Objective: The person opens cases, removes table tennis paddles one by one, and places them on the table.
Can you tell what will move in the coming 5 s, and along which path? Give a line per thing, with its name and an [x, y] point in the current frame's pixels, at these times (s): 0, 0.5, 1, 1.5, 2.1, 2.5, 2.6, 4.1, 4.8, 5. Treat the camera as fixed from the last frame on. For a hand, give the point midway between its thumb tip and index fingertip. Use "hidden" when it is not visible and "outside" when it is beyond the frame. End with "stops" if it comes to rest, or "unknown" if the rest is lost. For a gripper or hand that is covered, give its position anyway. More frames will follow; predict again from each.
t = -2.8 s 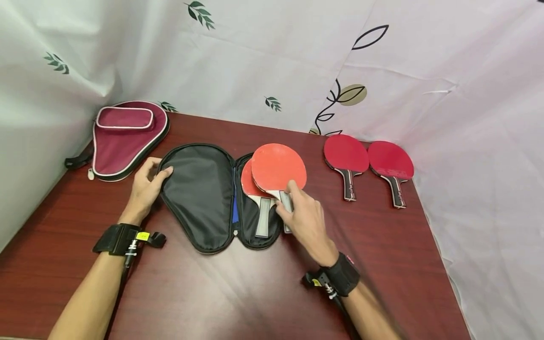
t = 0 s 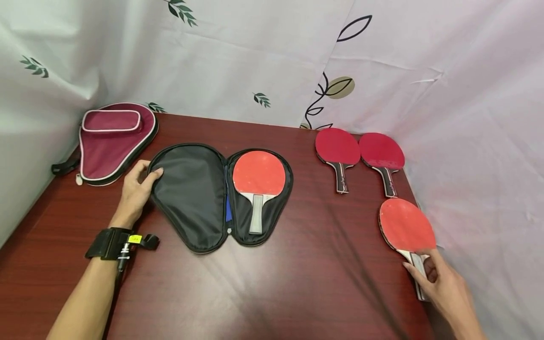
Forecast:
orange-red paddle with gray handle: [258, 181] [258, 181] [258, 181] [258, 181] [258, 181] [258, 181] [258, 181] [266, 174] [326, 199] [345, 216]
right hand: [417, 264] [426, 250] [410, 240] [380, 224] [331, 210] [284, 197] [279, 196] [270, 199] [331, 230] [347, 246]

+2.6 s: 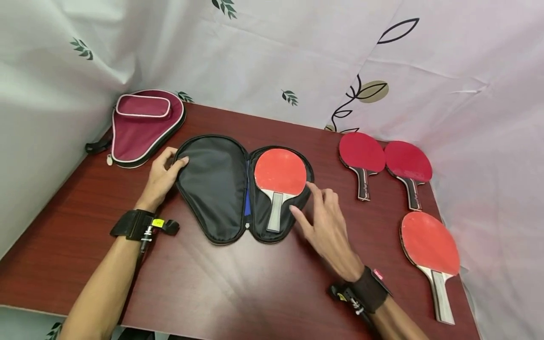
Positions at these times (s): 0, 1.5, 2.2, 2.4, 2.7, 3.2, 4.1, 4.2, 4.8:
orange-red paddle with gray handle: [280, 179] [291, 174] [349, 205] [366, 223] [378, 238] stops
right hand: [303, 197] [294, 198] [353, 236] [368, 255] [378, 271] [377, 271] [375, 210] [364, 198] [328, 170]

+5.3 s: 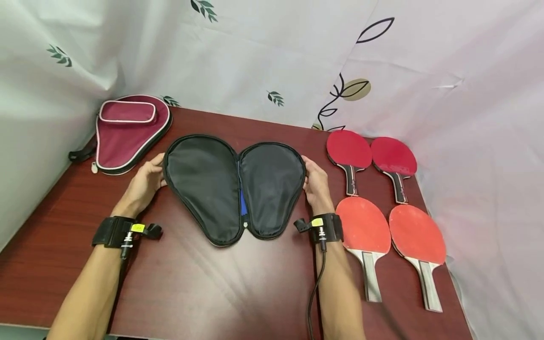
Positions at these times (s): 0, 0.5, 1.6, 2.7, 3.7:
blue paddle case with black lining: [235, 188] [236, 187] [272, 186] [268, 182] [202, 137]
left hand: [169, 161] [186, 160] [288, 156] [291, 209] [217, 159]

